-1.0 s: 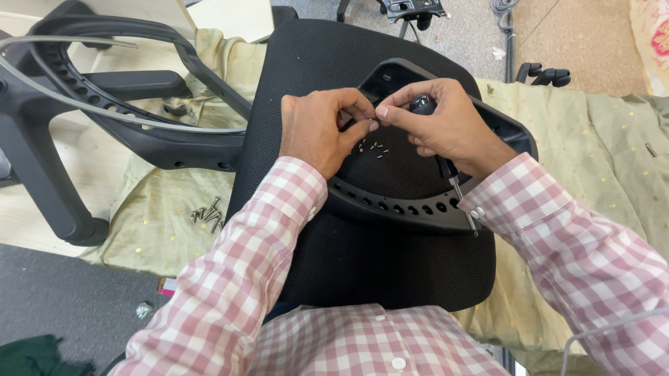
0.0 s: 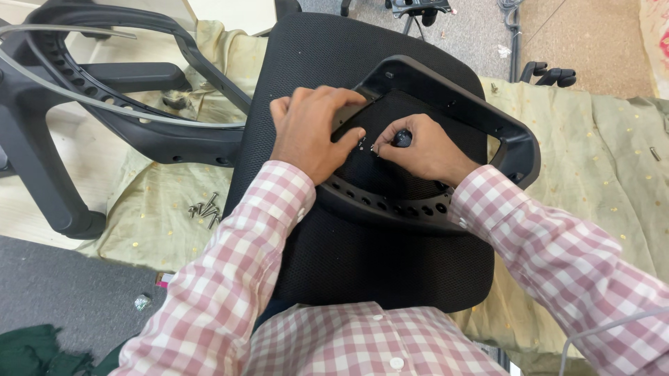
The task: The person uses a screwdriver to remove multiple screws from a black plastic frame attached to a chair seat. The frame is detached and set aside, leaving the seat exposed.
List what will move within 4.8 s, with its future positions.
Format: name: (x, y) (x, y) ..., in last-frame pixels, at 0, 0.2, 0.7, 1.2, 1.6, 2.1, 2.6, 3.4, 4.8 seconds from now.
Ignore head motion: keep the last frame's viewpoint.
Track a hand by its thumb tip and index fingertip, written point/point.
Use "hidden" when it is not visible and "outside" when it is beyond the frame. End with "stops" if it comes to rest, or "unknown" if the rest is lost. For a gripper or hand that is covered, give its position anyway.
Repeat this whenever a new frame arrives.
black plastic armrest frame: (402, 214) (402, 214) (394, 214) (394, 215) (393, 214) (408, 214) (415, 224) (556, 225) (555, 271)
black-handled screwdriver: (403, 139) (398, 142) (396, 141) (392, 140) (401, 140) (560, 249) (529, 298) (647, 306) (636, 231)
curved grey trim strip: hidden hidden hidden hidden hidden hidden hidden (386, 191) (521, 233)
left hand: (363, 133)/(360, 104) (329, 111)/(318, 93) (317, 114)/(314, 111) (319, 117)/(316, 114) (321, 117)/(317, 113) (326, 128)/(314, 117) (331, 143)/(322, 143) (302, 139)/(306, 127) (427, 189)/(431, 173)
right hand: (378, 150)/(379, 150) (377, 156)/(380, 157) (377, 156)/(383, 156) (374, 159)/(380, 157) (378, 152)/(385, 152) (503, 181)/(509, 180) (486, 218)/(488, 240) (619, 237)/(621, 248) (656, 246)/(629, 240)

